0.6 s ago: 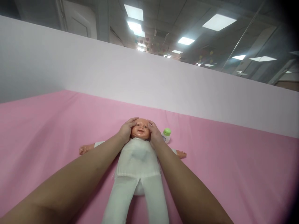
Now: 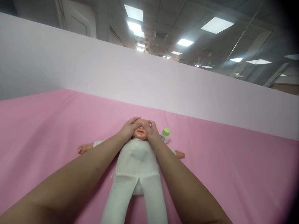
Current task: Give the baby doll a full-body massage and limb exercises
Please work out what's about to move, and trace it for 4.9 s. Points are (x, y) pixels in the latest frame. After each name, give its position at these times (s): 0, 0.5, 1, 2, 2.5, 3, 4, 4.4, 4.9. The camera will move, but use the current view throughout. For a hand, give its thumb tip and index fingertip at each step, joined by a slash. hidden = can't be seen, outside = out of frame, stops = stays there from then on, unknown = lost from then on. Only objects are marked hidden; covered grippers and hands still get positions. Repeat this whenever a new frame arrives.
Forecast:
left hand: (142, 124)/(140, 119) (139, 123)/(139, 118) (140, 122)/(140, 119) (136, 123)/(137, 121) (134, 130)/(134, 128) (138, 133)/(135, 126) (137, 131)/(134, 129) stops
right hand: (143, 124)/(146, 122) (146, 126)/(146, 121) (145, 123)/(146, 122) (148, 125)/(147, 122) (145, 130)/(146, 126) (139, 134)/(150, 125) (141, 133)/(146, 128) (147, 129)/(146, 127) (142, 131)/(145, 130)

